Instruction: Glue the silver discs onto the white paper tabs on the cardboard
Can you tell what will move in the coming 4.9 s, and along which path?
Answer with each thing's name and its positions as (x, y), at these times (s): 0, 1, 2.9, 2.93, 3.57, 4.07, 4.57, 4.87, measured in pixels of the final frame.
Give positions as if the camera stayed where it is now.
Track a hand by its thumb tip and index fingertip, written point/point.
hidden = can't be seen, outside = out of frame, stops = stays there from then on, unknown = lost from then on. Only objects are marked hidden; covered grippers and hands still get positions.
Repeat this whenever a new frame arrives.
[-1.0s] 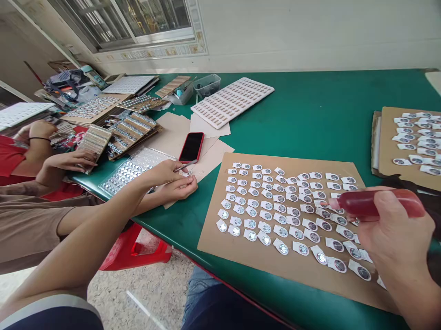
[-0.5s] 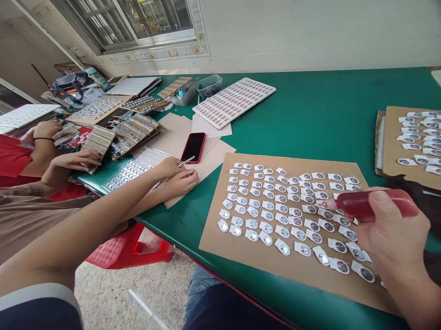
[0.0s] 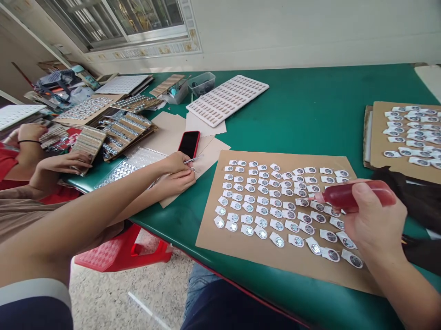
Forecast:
red glue squeeze bottle: (355, 195) (352, 196) hidden hidden (345, 193) (344, 193) (347, 194) (356, 196)
metal tweezers: (188, 162) (181, 150) (185, 162) (185, 162) (186, 161) (186, 161) (190, 162) (193, 159)
left hand: (195, 165)/(192, 165) (194, 154)/(197, 157) (197, 164)/(197, 172) stops

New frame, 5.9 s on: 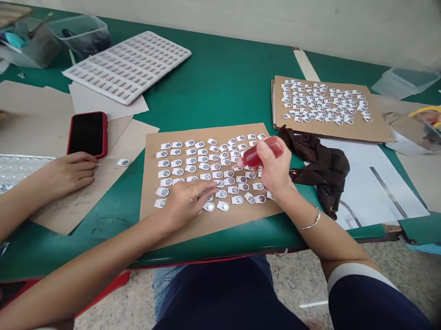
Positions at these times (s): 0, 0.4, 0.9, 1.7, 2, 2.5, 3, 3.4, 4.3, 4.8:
red glue squeeze bottle: (260, 153) (253, 154) (252, 154) (235, 166) (235, 167) (235, 166) (236, 167) (236, 166) (239, 168) (241, 168)
metal tweezers: (205, 192) (206, 197) (208, 199) (224, 226) (224, 227) (223, 226) (223, 226) (222, 225) (221, 224) (216, 192)
left hand: (214, 191)/(217, 187) (215, 195)/(221, 188) (215, 195)/(222, 190) (220, 205)/(225, 200) (219, 205)/(225, 200) (218, 206)/(224, 203) (219, 204)/(224, 202) (218, 203)/(224, 200) (218, 203)/(224, 201) (215, 188)/(217, 193)
right hand: (260, 143)/(260, 146) (247, 149)/(251, 148) (244, 151)/(249, 149) (221, 171)/(230, 163) (221, 171)/(230, 163) (221, 171)/(230, 163) (221, 171)/(231, 162) (221, 170)/(231, 162) (223, 175)/(233, 165) (225, 175)/(236, 163)

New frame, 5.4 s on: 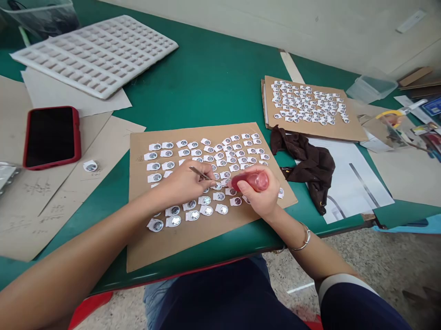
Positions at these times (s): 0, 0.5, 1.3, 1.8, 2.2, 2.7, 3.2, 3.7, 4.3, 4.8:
red glue squeeze bottle: (250, 182) (247, 181) (246, 183) (247, 183) (247, 182) (246, 182) (245, 183) (245, 185) (245, 184) (303, 152)
metal tweezers: (203, 174) (203, 174) (203, 173) (202, 173) (203, 174) (203, 173) (203, 173) (203, 173) (203, 173) (188, 187)
left hand: (216, 182)/(213, 185) (215, 181)/(213, 185) (215, 181)/(212, 185) (215, 181)/(212, 185) (215, 181)/(212, 185) (216, 181)/(213, 186) (215, 181)/(213, 185) (215, 181)/(213, 185) (214, 181)/(212, 185) (213, 190)/(211, 190)
right hand: (238, 182)/(248, 172) (235, 183)/(245, 172) (233, 186)/(243, 176) (233, 186)/(243, 176) (234, 185)/(242, 176) (234, 184)/(242, 175) (233, 186)/(241, 177) (234, 188)/(241, 177) (233, 189)/(240, 178) (325, 138)/(301, 140)

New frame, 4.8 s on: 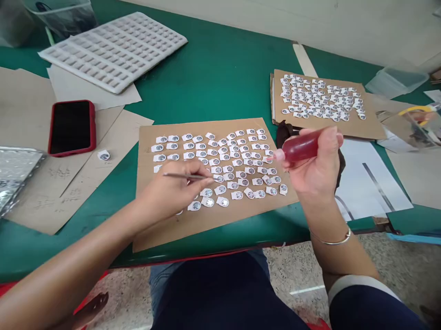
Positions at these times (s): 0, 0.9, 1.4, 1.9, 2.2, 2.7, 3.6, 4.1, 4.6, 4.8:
red glue squeeze bottle: (305, 147) (281, 145) (280, 145) (239, 166) (234, 171) (232, 173) (233, 173) (233, 171) stops
metal tweezers: (189, 177) (201, 200) (204, 201) (232, 241) stops
left hand: (212, 182)/(211, 182) (214, 196)/(216, 196) (216, 196)/(219, 199) (226, 212)/(228, 216) stops
right hand: (328, 131)/(303, 134) (293, 132)/(275, 132) (291, 134)/(275, 133) (222, 173)/(233, 162) (216, 180)/(228, 169) (214, 182)/(226, 171) (216, 180)/(227, 170) (217, 179)/(228, 170) (218, 177)/(229, 169) (219, 175)/(230, 167)

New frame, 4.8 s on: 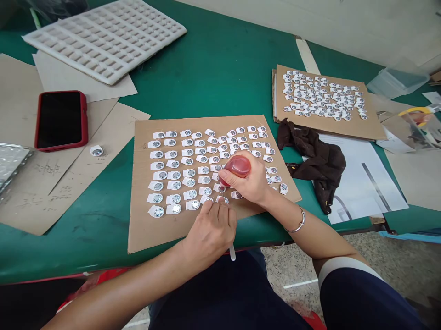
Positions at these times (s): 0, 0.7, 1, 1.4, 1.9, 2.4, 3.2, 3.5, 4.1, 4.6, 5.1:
red glue squeeze bottle: (236, 168) (239, 166) (241, 168) (241, 172) (249, 188) (257, 192) (253, 193) (253, 194) (253, 193) (253, 185) (252, 185)
metal tweezers: (231, 242) (229, 240) (213, 216) (205, 183) (200, 181) stops
left hand: (225, 213)/(227, 213) (224, 213)/(227, 215) (217, 204)/(219, 212) (217, 186)/(219, 191) (216, 185)/(214, 191) stops
right hand: (219, 173)/(231, 165) (222, 171)/(233, 162) (223, 175)/(235, 165) (222, 180)/(235, 169) (231, 192)/(245, 178) (240, 192)/(252, 182) (237, 193)/(248, 184) (236, 194)/(248, 184) (237, 193)/(247, 184) (244, 182)/(251, 177) (243, 182)/(251, 177)

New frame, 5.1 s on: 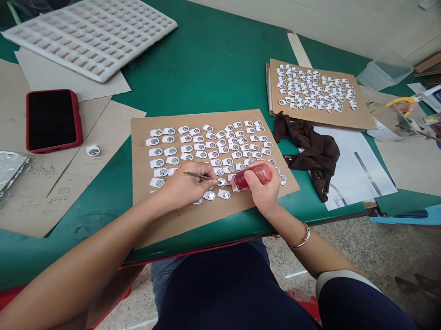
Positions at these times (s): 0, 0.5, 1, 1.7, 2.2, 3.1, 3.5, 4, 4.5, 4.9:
red glue squeeze bottle: (252, 176) (261, 171) (281, 150) (282, 153) (265, 159) (242, 177) (242, 175) stops
metal tweezers: (200, 176) (199, 175) (200, 208) (208, 214) (218, 232) (240, 254) stops
left hand: (216, 181)/(216, 185) (217, 180)/(216, 183) (219, 202)/(221, 202) (222, 206)/(226, 205) (225, 214)/(230, 217) (235, 219)/(234, 220) stops
right hand: (244, 173)/(251, 168) (261, 165)/(261, 165) (288, 139)/(277, 139) (290, 144)/(282, 140) (257, 159)/(258, 153) (225, 184)/(235, 174) (225, 184)/(235, 173) (226, 181)/(235, 170) (226, 181)/(235, 171) (228, 177)/(236, 168)

